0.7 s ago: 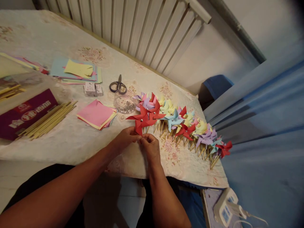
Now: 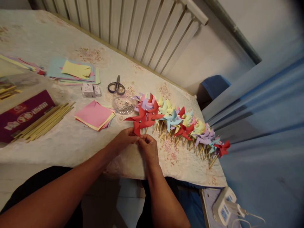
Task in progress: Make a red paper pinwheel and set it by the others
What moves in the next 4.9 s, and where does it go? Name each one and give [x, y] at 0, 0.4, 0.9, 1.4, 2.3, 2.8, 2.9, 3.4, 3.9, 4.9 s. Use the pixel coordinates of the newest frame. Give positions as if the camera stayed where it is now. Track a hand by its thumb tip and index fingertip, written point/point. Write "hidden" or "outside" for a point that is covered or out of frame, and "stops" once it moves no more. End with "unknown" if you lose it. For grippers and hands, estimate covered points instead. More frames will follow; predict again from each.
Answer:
red paper pinwheel: [140, 121] [140, 121] [139, 122] [139, 122] [139, 121] [139, 121] [139, 121] [140, 122] [158, 138] [156, 141]
left hand: [140, 139]/[138, 137] [140, 138]/[138, 137] [140, 137]/[137, 137] [140, 135]/[136, 137] [140, 135]/[137, 136] [141, 136]/[136, 136] [141, 136]/[137, 136] [134, 140]/[134, 137] [129, 141]/[131, 139] [125, 143]/[127, 134]
right hand: [138, 139]/[138, 140] [138, 139]/[138, 139] [138, 139]/[138, 139] [138, 140]/[138, 140] [138, 140]/[138, 140] [138, 139]/[137, 139] [138, 139]/[137, 139] [139, 141]/[139, 140] [159, 156]/[157, 156] [163, 157]/[162, 158]

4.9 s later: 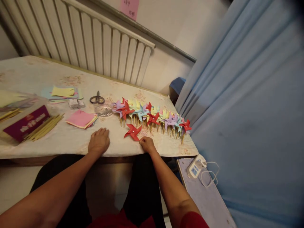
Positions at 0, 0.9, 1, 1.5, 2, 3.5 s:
red paper pinwheel: [133, 132] [125, 134] stops
left hand: [108, 136]/[110, 131] [108, 137]/[110, 132] [108, 137]/[110, 132] [111, 136]/[111, 130] [115, 139]/[115, 132] [82, 154]/[91, 140]
right hand: [141, 143]/[140, 143] [146, 140]/[143, 139] [144, 139]/[141, 137] [138, 141]/[136, 135] [137, 143]/[137, 135] [150, 153]/[148, 142]

